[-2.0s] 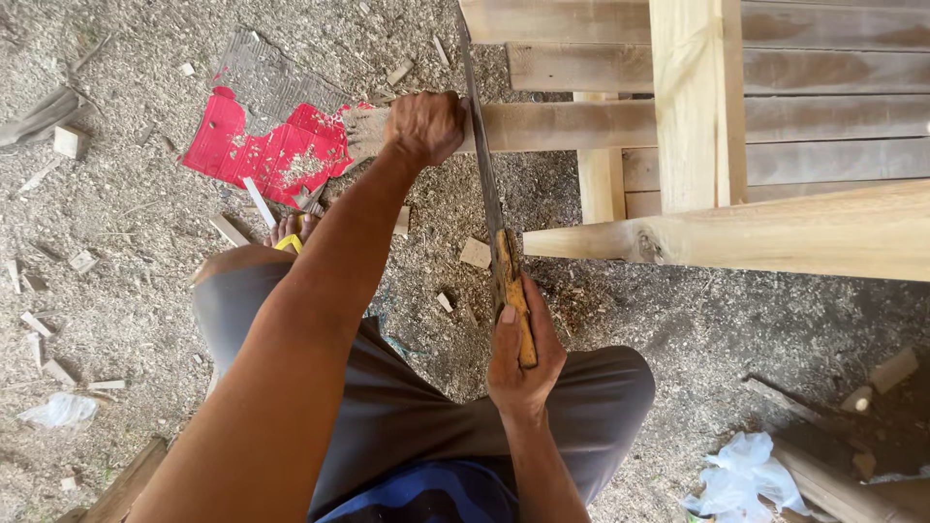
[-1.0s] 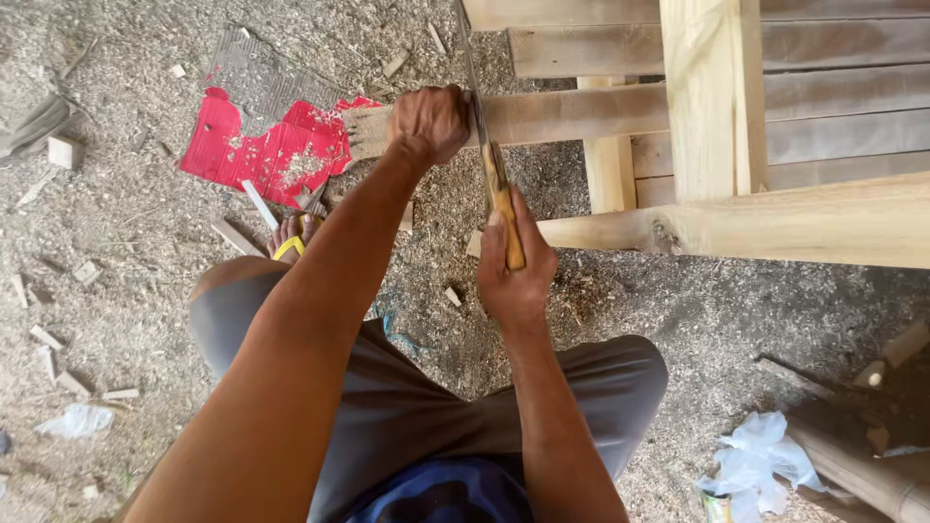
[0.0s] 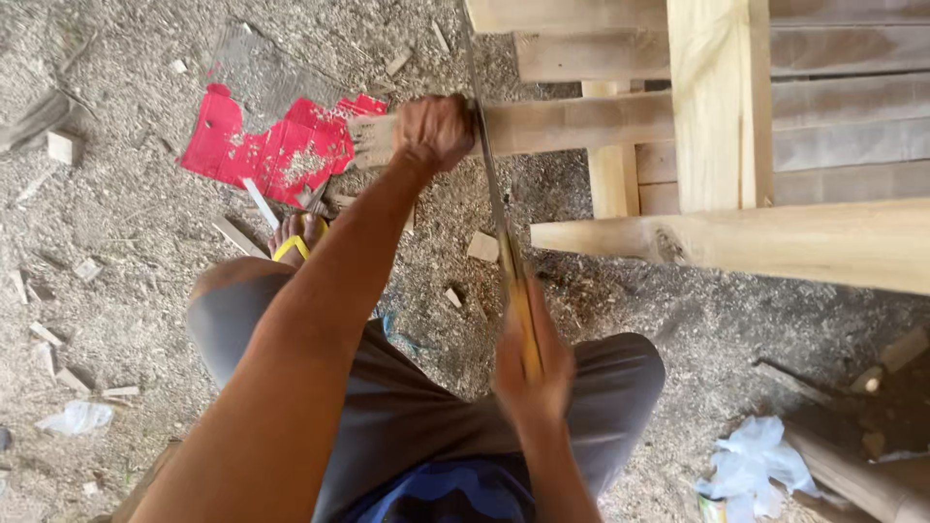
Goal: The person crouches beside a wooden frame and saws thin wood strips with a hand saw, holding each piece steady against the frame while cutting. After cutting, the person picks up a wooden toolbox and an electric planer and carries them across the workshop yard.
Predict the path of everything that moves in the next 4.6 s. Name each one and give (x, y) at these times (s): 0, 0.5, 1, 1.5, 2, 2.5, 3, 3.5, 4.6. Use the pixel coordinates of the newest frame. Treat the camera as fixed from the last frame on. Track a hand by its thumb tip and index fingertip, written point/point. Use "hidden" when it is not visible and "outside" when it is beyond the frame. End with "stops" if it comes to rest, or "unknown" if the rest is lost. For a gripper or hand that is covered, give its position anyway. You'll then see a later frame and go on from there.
hand saw with wooden handle: (500, 218) (512, 264) (506, 242) (496, 173) (492, 141) (499, 143) (513, 175) (515, 204) (647, 294)
thin wood slat: (639, 119) (644, 120) (645, 122) (648, 122) (648, 121) (651, 129) (651, 141) (653, 141) (620, 144)
left hand: (474, 114)/(454, 127) (475, 113)/(459, 133) (480, 109)/(463, 119) (477, 116)/(466, 128) (477, 115)/(463, 132) (488, 135)/(470, 148) (490, 135)/(471, 153) (486, 137)/(469, 152) (563, 181)/(548, 146)
right hand: (514, 311)/(528, 265) (525, 331)/(541, 289) (516, 315)/(525, 274) (504, 266)/(515, 223) (504, 238)/(523, 200) (506, 218)/(513, 187) (513, 251)/(531, 215) (523, 285)/(521, 269) (658, 398)/(680, 363)

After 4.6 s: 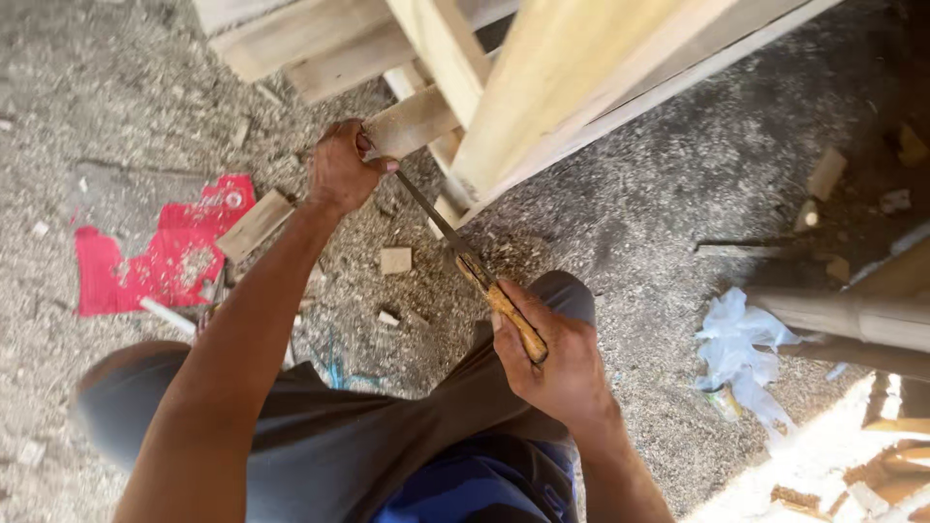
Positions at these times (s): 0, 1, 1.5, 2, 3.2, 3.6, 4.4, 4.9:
hand saw with wooden handle: (448, 232) (399, 249) (405, 233) (396, 234) (344, 211) (333, 224) (323, 239) (418, 251)
thin wood slat: (429, 113) outside outside (540, 10) outside outside outside outside
left hand: (397, 169)/(368, 145) (466, 94)/(457, 63) (469, 73)/(466, 39) (485, 68)/(487, 34) (515, 118)/(515, 80) (518, 112)/(526, 72) (525, 109)/(524, 54) (481, 117)/(482, 89)
right hand: (504, 321)/(509, 280) (415, 298)/(412, 272) (425, 291)/(425, 262) (417, 294)/(417, 267) (411, 295)/(411, 263) (409, 308)/(409, 277) (397, 301)/(387, 272) (418, 262)/(413, 238)

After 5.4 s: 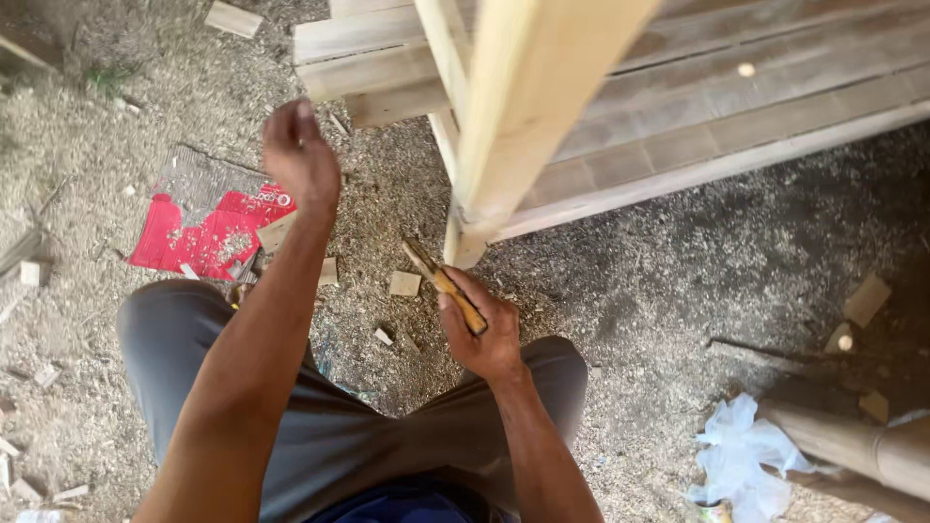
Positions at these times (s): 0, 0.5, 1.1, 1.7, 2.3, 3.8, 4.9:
hand saw with wooden handle: (416, 256) (412, 166) (398, 164) (397, 115) (329, 149) (299, 149) (313, 219)
thin wood slat: (676, 76) (676, 76) (676, 76) (676, 76) (387, 39) (325, 70) (325, 62)
left hand: (302, 109)/(307, 109) (415, 148)/(404, 147) (398, 136)/(387, 124) (404, 132)/(398, 107) (277, 167)/(266, 136) (313, 124)/(299, 157) (310, 129)/(299, 159)
right hand: (443, 297)/(446, 268) (414, 216)/(437, 175) (416, 220)/(434, 178) (425, 224)/(444, 186) (365, 231)/(373, 203) (325, 209)/(323, 190) (332, 278)/(335, 243)

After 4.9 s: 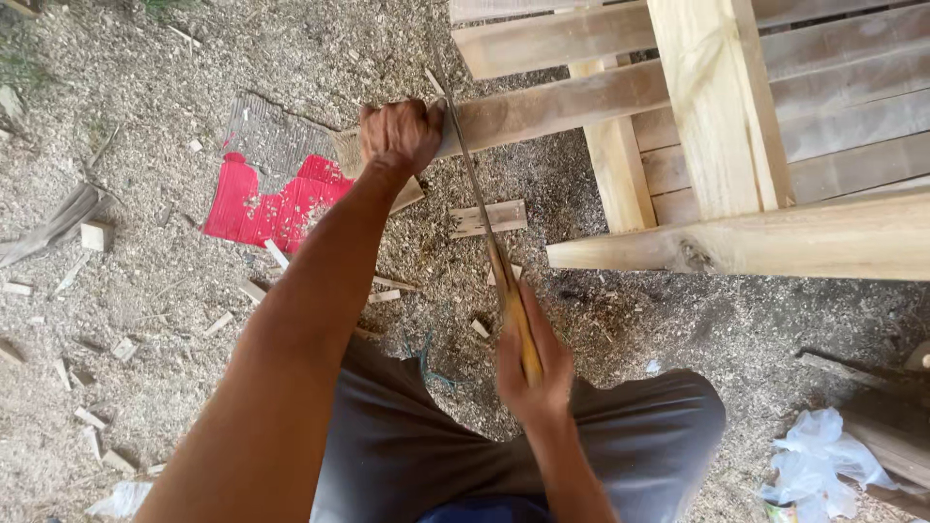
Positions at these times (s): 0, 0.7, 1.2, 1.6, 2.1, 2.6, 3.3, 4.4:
hand saw with wooden handle: (490, 240) (462, 129) (478, 166) (469, 141) (497, 237) (515, 269) (485, 166) (548, 283)
thin wood slat: (632, 90) (636, 96) (633, 88) (635, 88) (633, 80) (629, 89) (651, 118) (692, 152)
left hand: (438, 102)/(420, 138) (438, 101)/(422, 137) (447, 108)/(428, 143) (443, 108)/(427, 142) (444, 106)/(430, 141) (457, 119)/(442, 151) (457, 117)/(438, 149) (486, 160)/(468, 185)
right hand: (512, 312)/(517, 272) (486, 219)/(492, 186) (499, 246)/(508, 212) (485, 221)/(491, 192) (513, 301)/(518, 260) (539, 349)/(545, 306) (503, 247)/(505, 218) (578, 388)/(592, 346)

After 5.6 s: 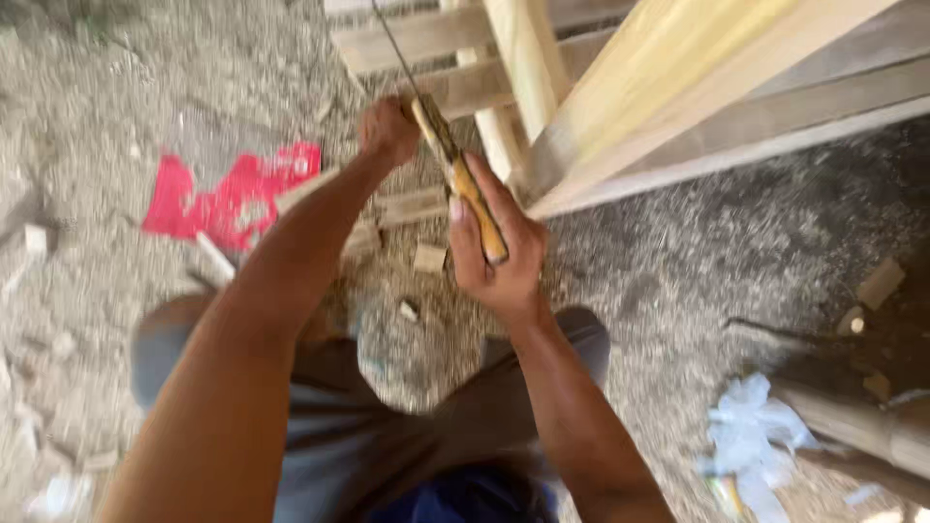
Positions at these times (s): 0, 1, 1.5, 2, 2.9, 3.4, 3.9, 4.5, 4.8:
hand saw with wooden handle: (427, 113) (410, 46) (402, 35) (408, 43) (430, 54) (438, 170) (438, 184) (464, 47) (449, 77)
thin wood slat: (581, 58) (670, 1) outside (648, 8) stops
thin wood slat: (458, 30) (458, 30) (458, 30) outside outside (659, 27) (648, 10) outside outside
left hand: (418, 108)/(415, 126) (524, 107)/(510, 60) (551, 123)/(556, 78) (484, 103)/(494, 49) (453, 57)/(425, 5) (454, 59)/(442, 10) (437, 66)/(429, 6) (442, 53)/outside (365, 86)/(367, 33)
right hand: (466, 211)/(478, 159) (465, 182)/(485, 134) (462, 165)/(479, 119) (470, 161)/(484, 116) (461, 141)/(471, 107) (429, 155)/(432, 136) (427, 165)/(429, 151) (485, 155)/(496, 124) (490, 176)/(499, 146)

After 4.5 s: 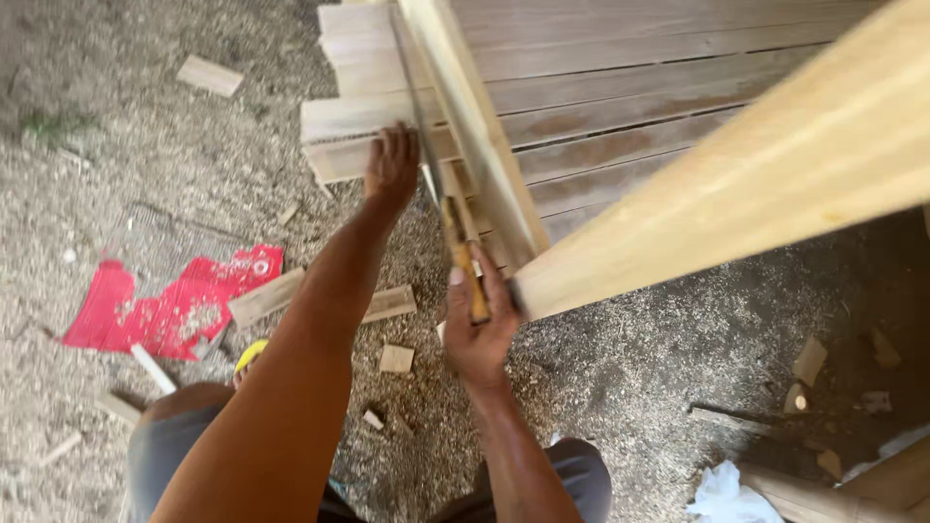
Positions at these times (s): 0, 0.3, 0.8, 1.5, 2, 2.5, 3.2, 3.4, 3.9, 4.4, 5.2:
hand saw with wooden handle: (439, 182) (424, 205) (366, 255) (392, 316) (394, 337) (397, 338) (383, 305) (396, 335) (368, 257) (349, 232) (360, 252)
thin wood slat: (552, 123) (541, 133) (469, 166) (469, 176) stops
left hand: (406, 167)/(410, 123) (333, 196)/(337, 151) (340, 179)/(337, 200) (343, 187)/(333, 210) (342, 190)/(334, 209) (341, 194)/(331, 208) (344, 203)/(333, 213) stops
right hand: (460, 275)/(469, 246) (465, 294)/(471, 265) (402, 340)/(410, 306) (436, 400)/(438, 365) (434, 413)/(433, 375) (430, 401)/(433, 361) (408, 366)/(409, 330) (425, 400)/(429, 361) (394, 322)/(387, 313) (364, 293)/(370, 265) (378, 308)/(373, 294)

